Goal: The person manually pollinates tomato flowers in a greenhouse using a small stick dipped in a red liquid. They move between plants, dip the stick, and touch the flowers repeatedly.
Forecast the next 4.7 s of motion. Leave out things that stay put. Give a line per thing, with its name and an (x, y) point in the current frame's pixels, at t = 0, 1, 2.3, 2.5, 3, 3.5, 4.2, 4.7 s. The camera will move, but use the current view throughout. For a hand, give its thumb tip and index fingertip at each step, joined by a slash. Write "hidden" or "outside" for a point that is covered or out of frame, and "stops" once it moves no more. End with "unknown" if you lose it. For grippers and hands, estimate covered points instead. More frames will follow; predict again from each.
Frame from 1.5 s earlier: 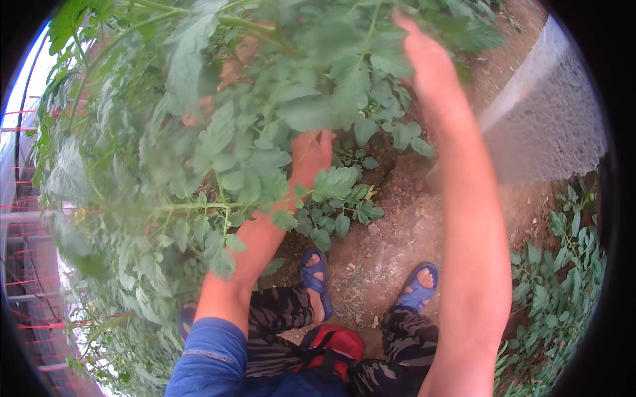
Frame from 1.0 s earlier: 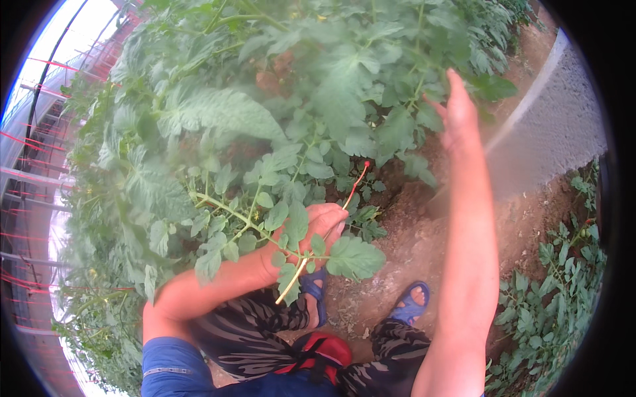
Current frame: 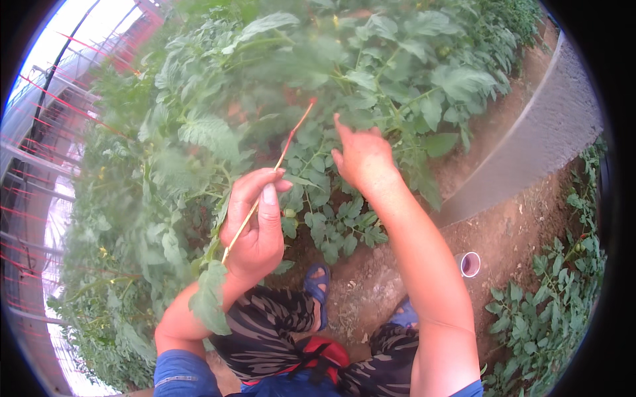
thin wooden stick with red tip: (269, 181) (363, 159) (365, 168) (368, 167) (367, 164) (350, 215) (215, 343) (148, 333)
left hand: (271, 191)/(274, 171) (362, 170)/(363, 154) (356, 190)/(361, 165) (358, 192)/(364, 165) (354, 196)/(364, 165) (347, 227)/(363, 195) (217, 350)/(221, 342) (141, 353)/(138, 338)
right hand: (336, 155)/(346, 132) (375, 185)/(370, 162) (370, 182)/(364, 156) (372, 182)/(366, 157) (370, 182)/(365, 156) (379, 184)/(372, 155) outside outside

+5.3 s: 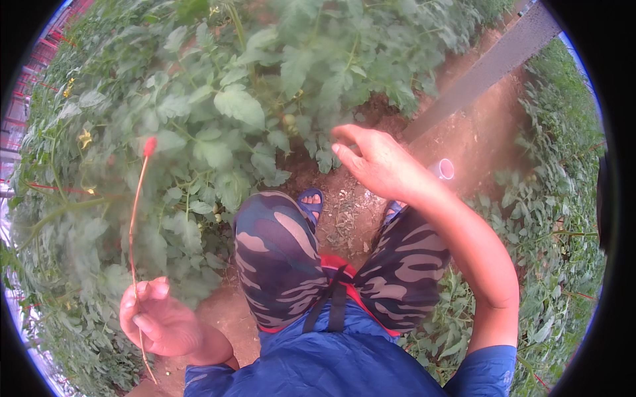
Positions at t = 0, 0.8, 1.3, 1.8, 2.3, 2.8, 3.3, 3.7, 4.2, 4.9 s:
thin wooden stick with red tip: (132, 259) (178, 250) (176, 254) (180, 268) (189, 264) (208, 225) (235, 182) (241, 166) (237, 167) (242, 162)
left hand: (139, 327)/(127, 302) (172, 314)/(167, 289) (174, 324)/(167, 297) (176, 322)/(168, 301) (178, 322)/(172, 299) (190, 262)/(191, 244) (242, 174)/(245, 165) (252, 157)/(253, 153) (249, 157)/(249, 154) (246, 160)/(246, 157)
right hand: (337, 147)/(339, 130) (292, 99)/(294, 111) (282, 102)/(296, 97) (235, 96)/(233, 97) (248, 94)/(244, 88) (302, 145)/(293, 141) (295, 149)/(298, 141) (291, 150)/(292, 144) (285, 150)/(292, 126) (287, 144)/(290, 129)

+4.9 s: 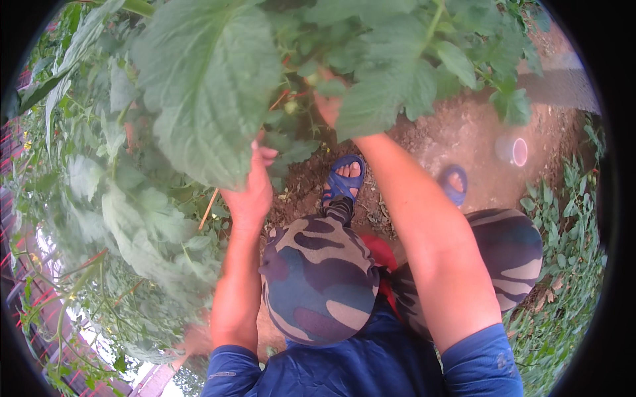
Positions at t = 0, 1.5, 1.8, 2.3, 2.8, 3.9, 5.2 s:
thin wooden stick with red tip: (248, 145) (260, 142) (267, 135) (274, 116) (281, 109) (279, 113) (222, 337)
left hand: (253, 143)/(253, 133) (287, 108)/(292, 103) (282, 109)/(289, 105) (286, 108)/(288, 103) (291, 107)/(290, 98) (289, 110)/(290, 104) (229, 332)/(230, 324)
right hand: (314, 92)/(317, 70) (323, 93)/(326, 78) (321, 91)/(325, 76) (326, 89)/(330, 72) (329, 92)/(332, 71) (330, 92)/(333, 73) (225, 305)/(205, 279)

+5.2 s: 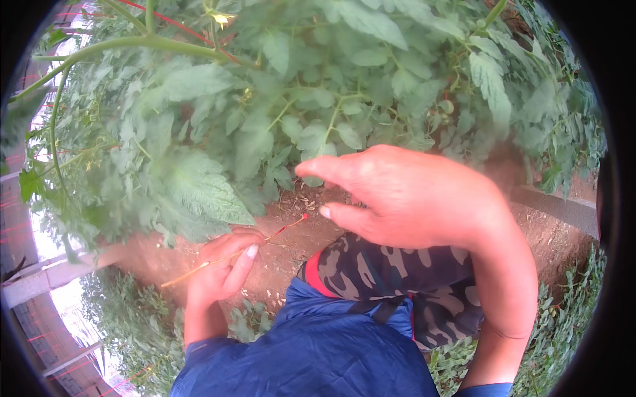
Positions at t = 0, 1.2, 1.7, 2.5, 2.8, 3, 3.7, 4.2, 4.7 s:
left hand: (251, 251)/(258, 242) (267, 135)/(276, 143) (279, 129)/(284, 139) (285, 128)/(285, 127) (285, 129)/(284, 127) (284, 130)/(284, 130) (286, 130)/(286, 130) (284, 132)/(287, 137) (283, 129)/(286, 148)
right hand: (340, 203)/(320, 169) (326, 78)/(328, 54) (338, 78)/(328, 46) (339, 81)/(332, 49) (340, 81)/(334, 49) (340, 82)/(335, 50) (342, 81)/(337, 51) (343, 83)/(340, 53) (343, 82)/(341, 55)

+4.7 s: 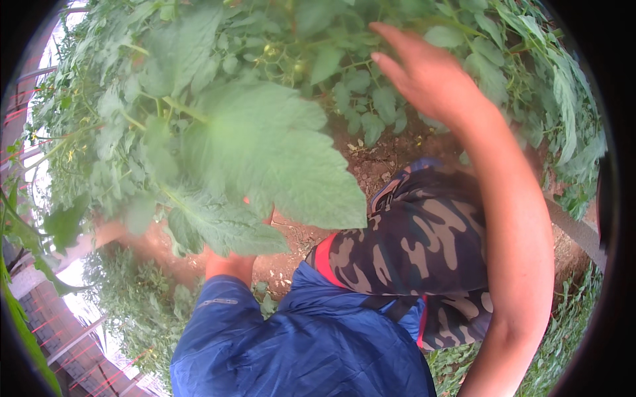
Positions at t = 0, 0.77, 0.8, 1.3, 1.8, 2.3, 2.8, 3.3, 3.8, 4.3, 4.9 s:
thin wooden stick with red tip: hidden hidden hidden (274, 130) (267, 174) (283, 228) (448, 307) (553, 255) (540, 241) (540, 295) hidden
small white cup: hidden hidden hidden hidden (527, 247) (527, 247) (527, 247) (527, 247) (527, 236) (553, 305) hidden
left hand: (301, 103)/(302, 124) (293, 102)/(296, 105) (291, 103)/(294, 106) (232, 153)/(243, 146) (217, 192)/(242, 180) (252, 234)/(285, 223) (368, 380)/(422, 311) (554, 261)/(552, 250) (539, 247)/(543, 247) (536, 302)/(545, 290) (557, 302)/(557, 289)
right hand: (380, 58)/(378, 28) (379, 56)/(378, 24) (378, 56)/(378, 24) (366, 54)/(365, 23) (368, 75)/(350, 42) (388, 97)/(369, 63) (579, 286)/(579, 268) (510, 239)/(525, 247) (513, 222)/(527, 234) (539, 290)/(544, 298) unknown

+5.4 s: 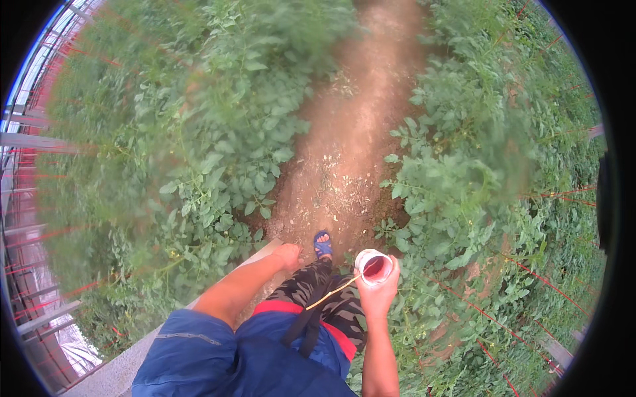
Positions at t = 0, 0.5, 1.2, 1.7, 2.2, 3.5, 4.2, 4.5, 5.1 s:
thin wooden stick with red tip: (342, 287) (377, 180) (376, 79) (362, 75) (360, 87) (363, 71) (363, 66) (361, 68) (337, 77)
small white cup: (374, 268) (397, 150) (383, 53) (372, 62) (373, 81) (368, 90) (370, 91) (372, 93) (368, 75)
left hand: (302, 263)/(297, 254) (320, 222)/(312, 221) (363, 188)/(357, 197) (345, 171)/(343, 175) (347, 137)/(343, 136) (365, 72)/(363, 72) (368, 67)/(361, 69) (365, 67)/(359, 71) (337, 73)/(339, 77)
right hand: (357, 271)/(392, 256) (383, 164)/(412, 148) (377, 67)/(396, 56) (368, 70)/(380, 59) (367, 85)/(378, 77) (365, 92)/(376, 81) (366, 93)/(377, 82) (368, 95)/(378, 83) (388, 77)/(391, 72)

